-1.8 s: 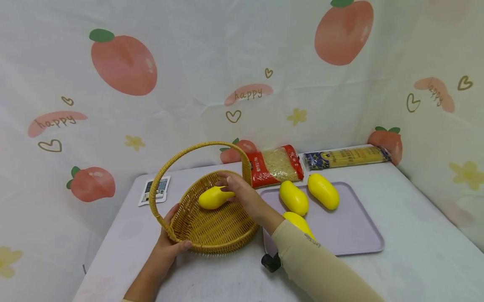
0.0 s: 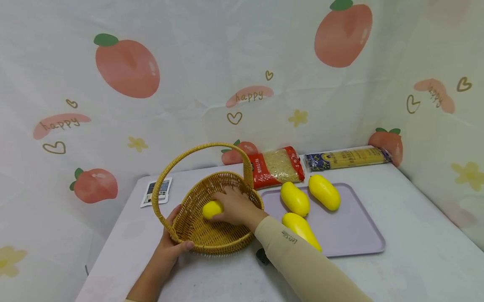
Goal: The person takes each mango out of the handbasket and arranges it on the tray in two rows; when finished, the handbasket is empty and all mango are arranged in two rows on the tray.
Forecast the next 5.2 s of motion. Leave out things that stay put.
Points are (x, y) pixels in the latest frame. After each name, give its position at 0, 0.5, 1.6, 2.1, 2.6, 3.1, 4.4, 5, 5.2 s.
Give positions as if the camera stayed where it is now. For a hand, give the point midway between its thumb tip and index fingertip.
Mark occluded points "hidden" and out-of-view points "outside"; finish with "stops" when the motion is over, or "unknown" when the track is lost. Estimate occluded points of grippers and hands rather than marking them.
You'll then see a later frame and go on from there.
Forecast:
yellow mango: (216, 209) (214, 211) (212, 200) (212, 204) (220, 219) (242, 226) (317, 204) (335, 201) (333, 211)
right hand: (207, 211) (208, 213) (210, 202) (208, 206) (216, 220) (238, 227) (315, 205) (333, 201) (330, 211)

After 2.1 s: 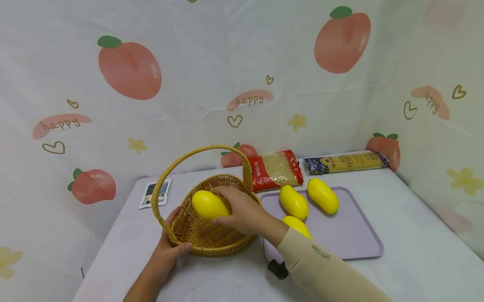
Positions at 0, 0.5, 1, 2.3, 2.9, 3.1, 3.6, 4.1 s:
yellow mango: (212, 206) (220, 221) (242, 228) (316, 207) (334, 204) (332, 214) (333, 230) (331, 229)
right hand: (208, 208) (215, 222) (237, 229) (314, 208) (331, 204) (328, 214) (329, 224) (331, 223)

